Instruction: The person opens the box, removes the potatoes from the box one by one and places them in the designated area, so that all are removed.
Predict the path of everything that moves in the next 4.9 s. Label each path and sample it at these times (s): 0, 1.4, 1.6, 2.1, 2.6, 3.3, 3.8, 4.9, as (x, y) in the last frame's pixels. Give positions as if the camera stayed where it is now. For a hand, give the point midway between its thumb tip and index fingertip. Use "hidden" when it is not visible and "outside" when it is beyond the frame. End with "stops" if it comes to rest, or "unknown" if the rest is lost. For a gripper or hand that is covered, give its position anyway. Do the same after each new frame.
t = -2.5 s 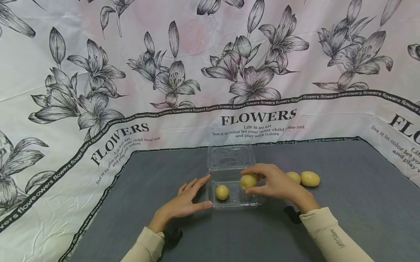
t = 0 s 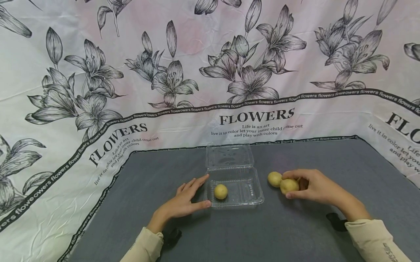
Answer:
yellow potato: (289, 187) (288, 195) stops
right hand: (286, 186) (285, 195) (285, 194) (285, 194) (286, 194) (285, 186) (281, 182) (263, 182)

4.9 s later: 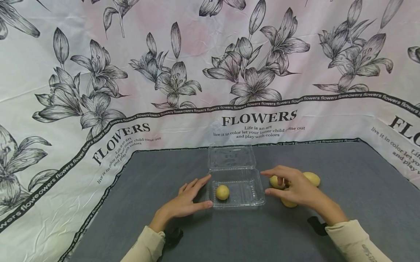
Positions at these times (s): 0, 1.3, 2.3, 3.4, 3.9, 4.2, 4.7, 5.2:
right hand: (266, 183) (247, 187) (238, 190) (227, 189) (224, 189) (223, 188) (222, 190) (222, 191)

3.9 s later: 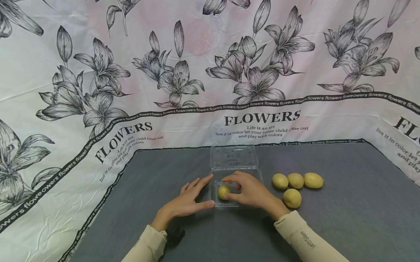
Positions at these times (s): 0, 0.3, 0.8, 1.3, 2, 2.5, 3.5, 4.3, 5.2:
small yellow potato: (224, 192) (224, 192) (224, 192) (225, 192) (225, 191) (225, 192) (225, 188) (229, 186) (236, 184)
right hand: (226, 189) (226, 188) (225, 190) (224, 191) (223, 191) (224, 192) (224, 187) (227, 186) (235, 184)

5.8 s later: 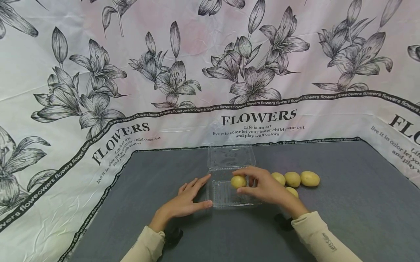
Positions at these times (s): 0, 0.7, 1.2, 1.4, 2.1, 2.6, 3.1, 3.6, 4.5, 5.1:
small yellow potato: (239, 182) (245, 182) (249, 182) (251, 182) (262, 181) (271, 181) (284, 181) (295, 181) (307, 189) (307, 194)
right hand: (237, 182) (244, 182) (248, 183) (250, 182) (260, 182) (269, 182) (283, 180) (293, 180) (305, 186) (304, 193)

